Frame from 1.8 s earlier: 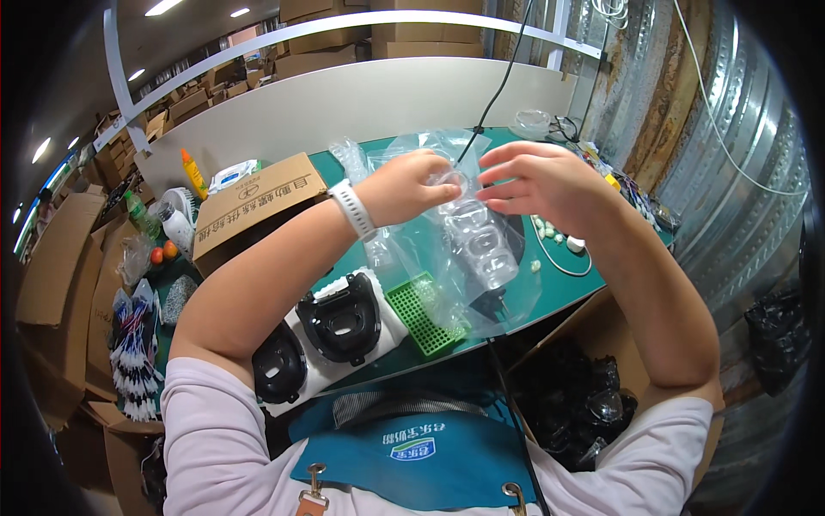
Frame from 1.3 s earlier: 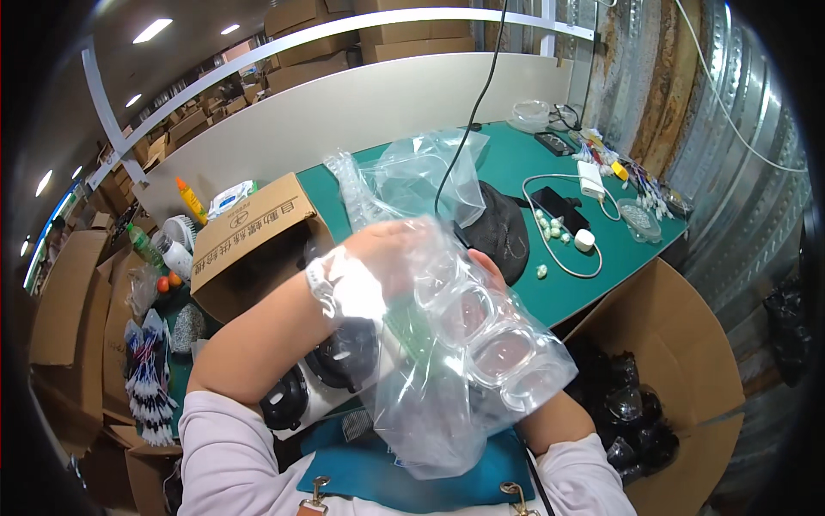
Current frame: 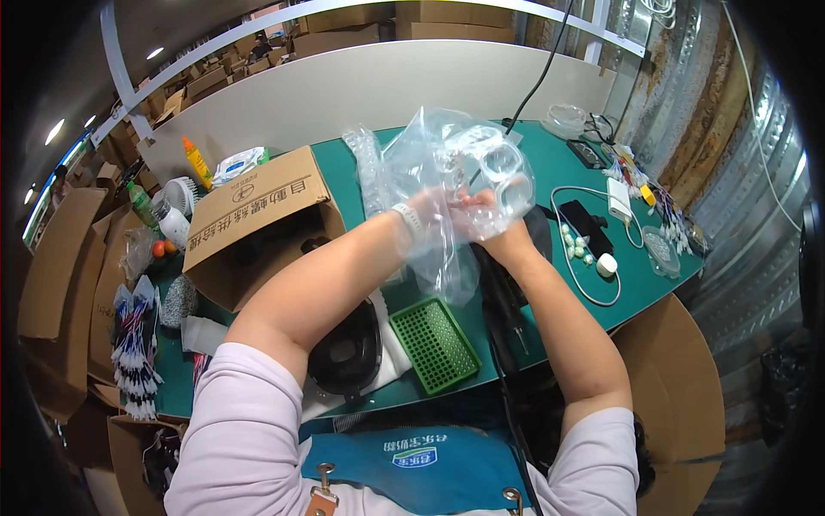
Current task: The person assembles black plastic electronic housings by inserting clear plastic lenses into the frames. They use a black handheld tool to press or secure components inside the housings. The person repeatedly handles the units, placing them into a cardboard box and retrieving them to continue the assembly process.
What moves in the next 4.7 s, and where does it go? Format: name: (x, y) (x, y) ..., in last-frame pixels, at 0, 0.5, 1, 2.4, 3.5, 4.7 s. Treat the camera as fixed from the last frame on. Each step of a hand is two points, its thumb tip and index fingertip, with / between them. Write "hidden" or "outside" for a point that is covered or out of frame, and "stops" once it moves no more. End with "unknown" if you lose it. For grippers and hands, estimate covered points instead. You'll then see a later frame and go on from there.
clear plastic bag of lenses: (462, 193) (441, 171) (418, 166) (408, 211) (421, 218) (470, 239)
left hand: (463, 193)/(471, 194) (436, 172)/(443, 175) (434, 155)/(429, 144) (396, 160)/(390, 161) (410, 163)/(392, 162) (423, 162)/(416, 171)
right hand: (456, 219)/(466, 198) (428, 190)/(434, 172) (426, 188)/(441, 155) (428, 189)/(411, 168) (446, 210)/(449, 199) (528, 239)/(519, 257)

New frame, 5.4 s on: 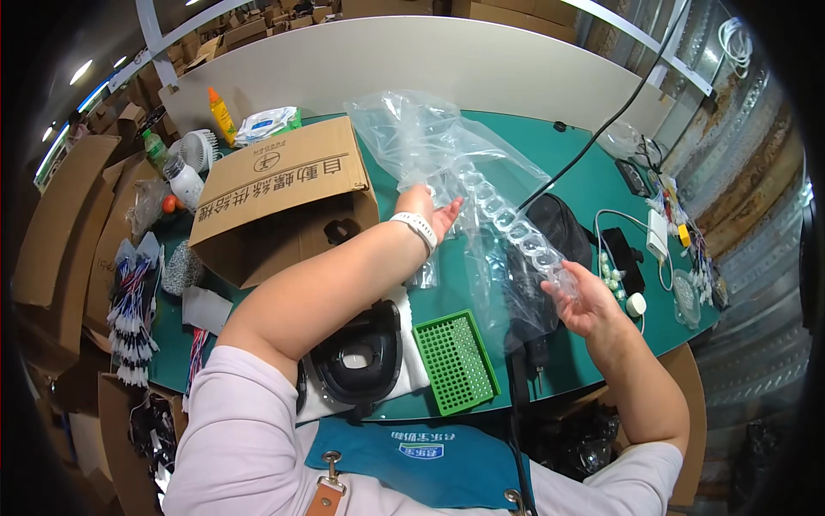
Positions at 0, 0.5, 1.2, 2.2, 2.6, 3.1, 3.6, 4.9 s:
clear plastic bag of lenses: (503, 235) (498, 232) (478, 205) (450, 206) (460, 205) (461, 196) (450, 206) (450, 206)
left hand: (431, 190)/(430, 198) (474, 222)/(458, 198) (460, 219)/(458, 213) (470, 251)/(448, 240) (472, 188)/(474, 197) (479, 270)/(472, 248) (471, 259)/(467, 237) (264, 407)/(249, 381)
right hand: (562, 259)/(548, 269) (548, 256)/(531, 261) (515, 221)/(498, 229) (482, 233)/(496, 206) (477, 231)/(486, 229) (496, 260)/(489, 247) (495, 242)/(496, 232) (412, 358)/(389, 322)

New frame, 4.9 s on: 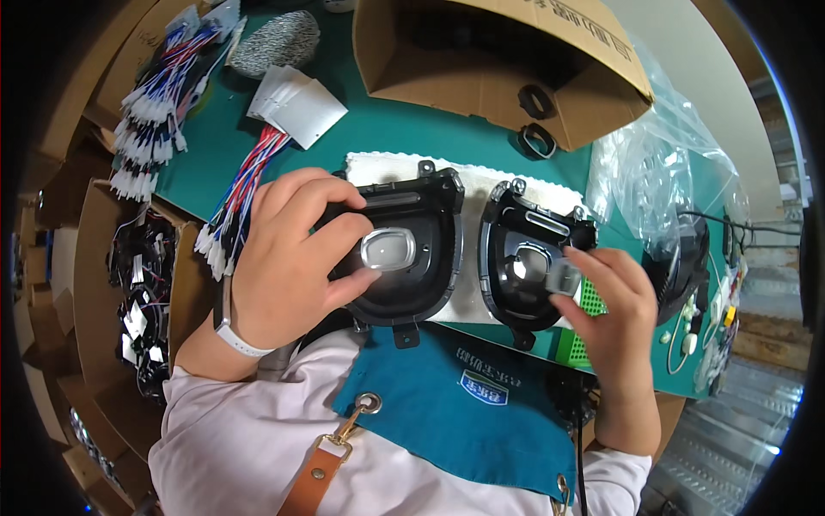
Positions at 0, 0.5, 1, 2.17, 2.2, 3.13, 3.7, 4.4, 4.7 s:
black plastic housing: (397, 252) (397, 252) (381, 259) (425, 259) (427, 260) (412, 243) stops
black plastic housing: (531, 262) (531, 262) (531, 268) (533, 288) stops
clear plastic lens: (387, 249) (382, 255) (370, 268) (422, 269) (424, 269) (409, 252) stops
clear plastic lens: (562, 276) (537, 263) (531, 269) (537, 296) stops
black plastic retaining ring: (535, 101) (535, 101) (535, 101) (535, 101) (540, 97) (545, 241) (559, 320) (580, 293) (549, 298)
black plastic retaining ring: (536, 141) (536, 141) (536, 141) (536, 141) (536, 141) (500, 294) (464, 394) (445, 439) (402, 390)
left hand: (353, 276)/(357, 235) (364, 277)/(359, 227) (374, 296)/(378, 221) (362, 207)/(375, 162) (363, 206)/(376, 161) (411, 324)/(378, 169) (482, 406)/(524, 386) (463, 418)/(512, 410) (432, 369)/(487, 358)
right hand: (571, 293)/(583, 246) (541, 292)/(552, 242) (531, 342)/(546, 295) (544, 120)/(535, 79) (538, 118)/(529, 83) (538, 271)/(547, 200) (532, 373)/(549, 335) (574, 324)/(588, 313) (563, 320)/(570, 310)

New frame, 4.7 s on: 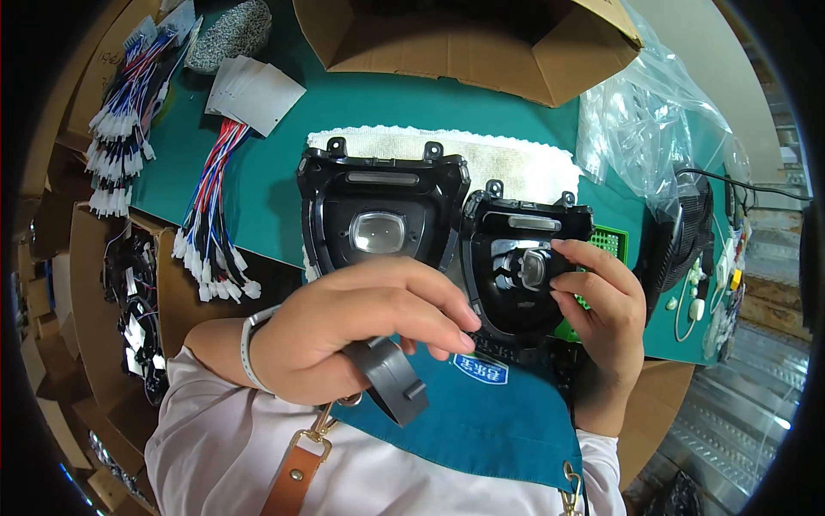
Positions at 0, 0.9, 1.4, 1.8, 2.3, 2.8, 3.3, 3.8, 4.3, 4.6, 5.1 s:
black plastic housing: (382, 226) (382, 226) (382, 226) (382, 226) (394, 226) (398, 224) (396, 229) (395, 190) (389, 167) stops
clear plastic lens: (378, 232) (378, 232) (378, 232) (378, 232) (391, 234) (396, 234) (395, 236) (390, 191) (385, 167) stops
black plastic retaining ring: (388, 379) (409, 376) (463, 349) (438, 337) (413, 236) (400, 231) (397, 232) (391, 192) (385, 167) stops
white circuit board with wires: (266, 98) (266, 98) (266, 98) (266, 98) (266, 98) (266, 98) (266, 98) (266, 98) (275, 106) (284, 99) (71, 118)
black electric screwdriver: (661, 258) (661, 258) (661, 258) (661, 258) (661, 258) (661, 258) (661, 258) (659, 252) (658, 248) (658, 246) (720, 368)
left hand: (407, 360)/(465, 346) (405, 377)/(443, 348) (450, 433)/(449, 353) (414, 395)/(390, 343) (363, 349)/(382, 301) (380, 313)/(396, 297) (379, 305)/(389, 283) (353, 270)/(372, 256) (258, 134)/(284, 78) (253, 129)/(288, 66) unknown
right hand: (559, 291)/(566, 281) (555, 404)/(623, 381) (488, 368)/(489, 333) (422, 362)/(389, 353) (452, 262)/(436, 240) (443, 267)/(423, 240) (437, 271)/(424, 247) (625, 233)/(663, 159) (646, 275)/(675, 255) (649, 264)/(676, 246) (740, 393)/(756, 329)

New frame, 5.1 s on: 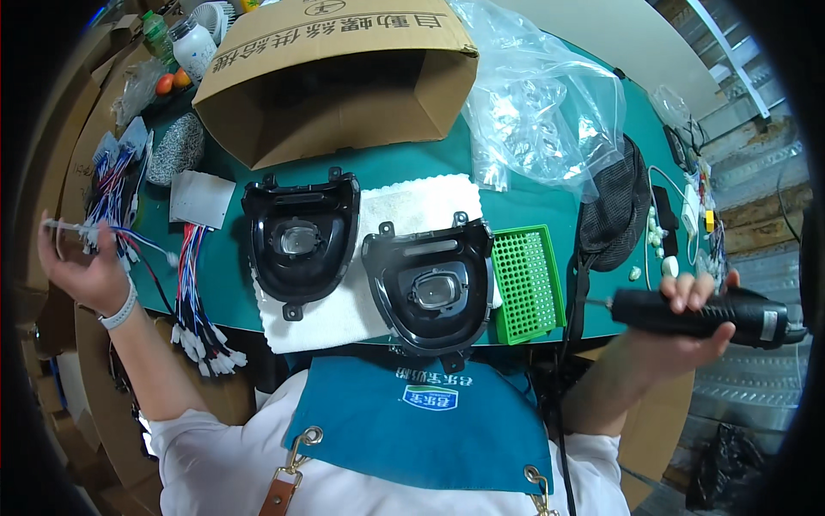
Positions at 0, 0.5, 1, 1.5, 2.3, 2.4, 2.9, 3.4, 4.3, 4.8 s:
black plastic housing: (432, 289) (432, 289) (432, 289) (432, 289) (451, 287) (450, 285) (454, 284) (449, 289) stops
white circuit board with wires: (71, 230) (59, 346) (221, 357) (440, 317) (452, 278) (450, 277) (458, 275) (456, 279) (452, 281) (441, 276)
black electric screwdriver: (703, 316) (640, 230) (632, 221) (645, 214) (614, 297) (608, 293) (571, 249) (646, 250) (635, 232) (668, 265)
left hand: (90, 218)/(48, 221) (71, 390)/(44, 304) (215, 403)/(233, 317) (421, 351)/(433, 260) (458, 313)/(451, 245) (458, 313)/(452, 245) (464, 309)/(461, 247) (462, 317)/(456, 251) (457, 323)/(454, 254) (433, 377)/(459, 303)
right hand: (727, 332)/(725, 259) (650, 236)/(639, 184) (634, 224)/(625, 172) (623, 192)/(651, 170) (617, 305)/(647, 176) (601, 300)/(639, 174) (523, 269)/(547, 152) (643, 241)/(660, 188) (624, 220)/(643, 180) (679, 252)/(690, 210)

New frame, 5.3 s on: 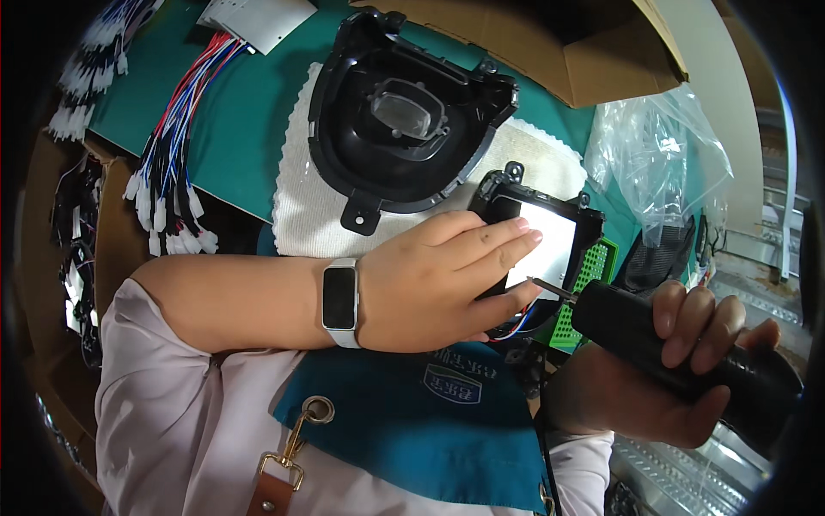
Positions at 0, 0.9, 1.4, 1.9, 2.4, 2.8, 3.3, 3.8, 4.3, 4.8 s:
black plastic housing: (406, 119) (406, 119) (406, 119) (406, 119) (406, 119) (406, 119) (406, 119) (410, 109) (510, 231) (514, 240)
black plastic housing: (531, 258) (536, 252) (541, 249) (535, 252) (475, 394) (34, 275) hidden hidden hidden hidden
clear plastic lens: (402, 112) (402, 112) (402, 112) (402, 112) (402, 112) (402, 112) (402, 112) (408, 110) (496, 231) (510, 243)
black plastic retaining ring: (402, 112) (402, 112) (402, 112) (402, 112) (402, 112) (402, 112) (402, 112) (408, 110) (496, 231) (510, 243)
black electric screwdriver: (683, 355) (683, 316) (692, 319) (724, 387) hidden hidden hidden (676, 420) (688, 380) (687, 327)
left hand: (480, 324)/(527, 285) (490, 327)/(517, 284) (491, 330)/(524, 283) (483, 345)/(540, 302) (443, 394)/(456, 348) unknown
right hand: (709, 427)/(767, 327) (664, 418)/(772, 277) (659, 406)/(769, 257) (744, 444)/(791, 358) (723, 402)/(754, 359) (723, 377)/(752, 324) (719, 388)/(750, 332) (674, 438)/(709, 396) (693, 389)/(719, 339) (680, 316)/(700, 284)

